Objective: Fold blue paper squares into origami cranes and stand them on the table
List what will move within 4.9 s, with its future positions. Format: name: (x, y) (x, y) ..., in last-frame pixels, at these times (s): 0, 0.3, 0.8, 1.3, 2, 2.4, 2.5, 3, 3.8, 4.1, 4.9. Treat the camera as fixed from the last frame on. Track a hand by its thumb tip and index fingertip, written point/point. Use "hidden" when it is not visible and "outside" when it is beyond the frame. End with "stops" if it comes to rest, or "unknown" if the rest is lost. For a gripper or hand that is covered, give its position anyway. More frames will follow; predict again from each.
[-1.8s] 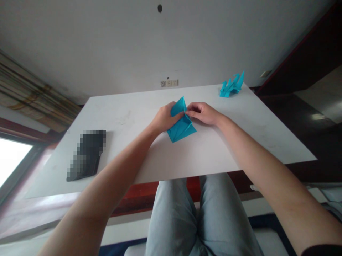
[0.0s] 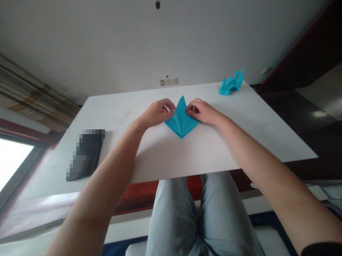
partly folded blue origami paper: (182, 119) (182, 121) (182, 122) (182, 122) (184, 120) (183, 117) (183, 117) (183, 120) (184, 121) (185, 116) (186, 111)
left hand: (172, 113)/(173, 111) (180, 122)/(180, 115) (182, 136)/(183, 110) (188, 124)/(185, 108) (189, 124)/(181, 106) (179, 116)/(175, 111) (178, 116)/(175, 113) (176, 117)/(176, 119) (179, 118)/(178, 115) (179, 116)/(177, 109) (182, 107)/(177, 104)
right hand: (187, 115)/(187, 113) (185, 120)/(185, 113) (185, 126)/(181, 113) (186, 129)/(180, 115) (187, 120)/(191, 112) (187, 117)/(191, 113) (187, 117)/(191, 113) (190, 117)/(189, 117) (187, 107)/(189, 113) (187, 116)/(187, 111) (185, 108)/(192, 109)

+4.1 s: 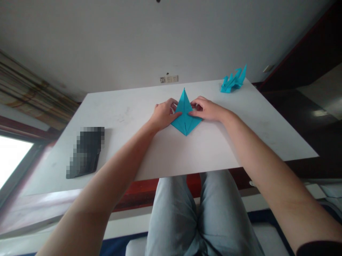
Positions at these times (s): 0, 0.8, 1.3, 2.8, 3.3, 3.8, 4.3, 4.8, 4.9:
partly folded blue origami paper: (185, 114) (187, 109) (182, 106) (184, 117) (185, 116) (184, 112) (184, 111) (183, 118) (183, 118)
left hand: (180, 114)/(178, 107) (183, 105)/(178, 101) (182, 93)/(182, 98) (182, 135)/(188, 113) (179, 113)/(182, 110) (177, 108)/(176, 104) (180, 113)/(184, 110) (189, 115)/(186, 112) (186, 116)/(184, 117)
right hand: (188, 115)/(188, 109) (187, 106)/(194, 107) (182, 106)/(183, 104) (185, 109)/(187, 111) (188, 102)/(195, 112) (193, 105)/(191, 110) (193, 111)/(189, 109) (193, 109)/(189, 112) (194, 115)/(188, 113)

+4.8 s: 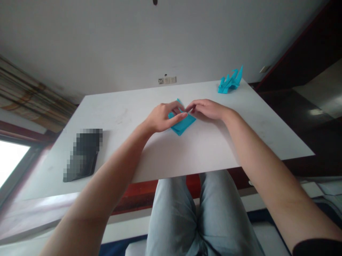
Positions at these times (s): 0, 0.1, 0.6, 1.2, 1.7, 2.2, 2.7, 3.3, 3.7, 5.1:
left hand: (186, 116)/(183, 113) (184, 117)/(182, 118) (179, 120)/(180, 113) (184, 116)/(183, 110) (189, 136)/(185, 108) (185, 130)/(177, 108) (183, 122)/(175, 108) (185, 127)/(185, 114) (187, 125)/(186, 114) (176, 117)/(178, 111)
right hand: (191, 110)/(187, 113) (192, 116)/(186, 113) (191, 122)/(184, 114) (184, 115)/(184, 111) (184, 121)/(184, 111) (184, 113)/(184, 111) (184, 117)/(183, 113) (188, 116)/(187, 110) (187, 116)/(189, 107) (184, 119)/(187, 113)

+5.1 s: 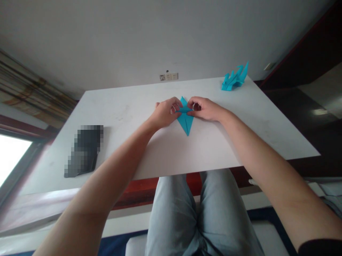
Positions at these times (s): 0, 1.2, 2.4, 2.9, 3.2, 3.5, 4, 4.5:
left hand: (178, 114)/(180, 108) (179, 114)/(182, 110) (181, 127)/(181, 116) (185, 127)/(183, 117) (189, 133)/(187, 113) (190, 132)/(191, 116) (181, 115)/(184, 111) (179, 106)/(177, 111)
right hand: (186, 116)/(189, 110) (186, 114)/(189, 108) (184, 112)/(193, 113) (184, 110)/(192, 113) (186, 109)/(193, 112) (186, 109)/(192, 112) (190, 94)/(195, 112) (191, 113)/(189, 111)

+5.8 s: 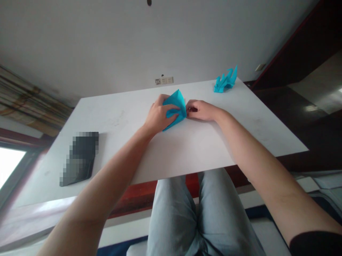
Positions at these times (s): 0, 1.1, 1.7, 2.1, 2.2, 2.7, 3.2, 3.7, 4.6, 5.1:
partly folded blue origami paper: (175, 110) (178, 112) (178, 115) (179, 115) (180, 115) (183, 118) (178, 112) (177, 113) (177, 112) (178, 117)
left hand: (176, 114)/(179, 109) (176, 122)/(183, 106) (183, 123)/(182, 104) (183, 128)/(179, 100) (185, 128)/(178, 97) (188, 131)/(182, 101) (175, 110)/(169, 106) (168, 106)/(170, 109) (169, 106)/(172, 101) (174, 103)/(173, 112)
right hand: (185, 117)/(185, 115) (182, 120)/(185, 112) (181, 120)/(186, 113) (182, 108)/(189, 110) (183, 105)/(189, 109) (184, 96)/(189, 102) (181, 117)/(184, 104) (184, 114)/(182, 111) (183, 117)/(182, 99) (182, 122)/(178, 107)

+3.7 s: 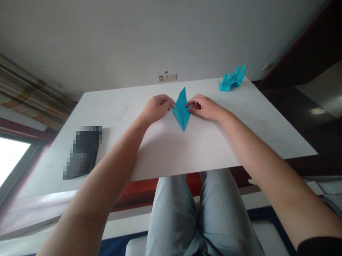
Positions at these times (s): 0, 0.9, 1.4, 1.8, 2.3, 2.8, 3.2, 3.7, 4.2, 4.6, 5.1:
partly folded blue origami paper: (181, 110) (182, 109) (182, 115) (183, 117) (182, 116) (181, 118) (180, 118) (181, 120) (182, 121) (181, 111) (182, 95)
left hand: (172, 103)/(174, 106) (174, 103)/(177, 98) (179, 101)/(177, 109) (186, 104)/(182, 111) (185, 98)/(183, 103) (185, 97)/(182, 104) (178, 98)/(174, 96) (177, 118)/(180, 107) (187, 133)/(179, 103) (180, 115)/(172, 99) (177, 101)/(169, 95)
right hand: (188, 112)/(186, 109) (187, 115)/(187, 96) (186, 120)/(182, 104) (185, 123)/(181, 107) (184, 124)/(178, 106) (183, 126)/(176, 105) (183, 127)/(177, 109) (183, 123)/(181, 110) (184, 118)/(186, 112) (183, 110)/(190, 109) (188, 95)/(193, 95)

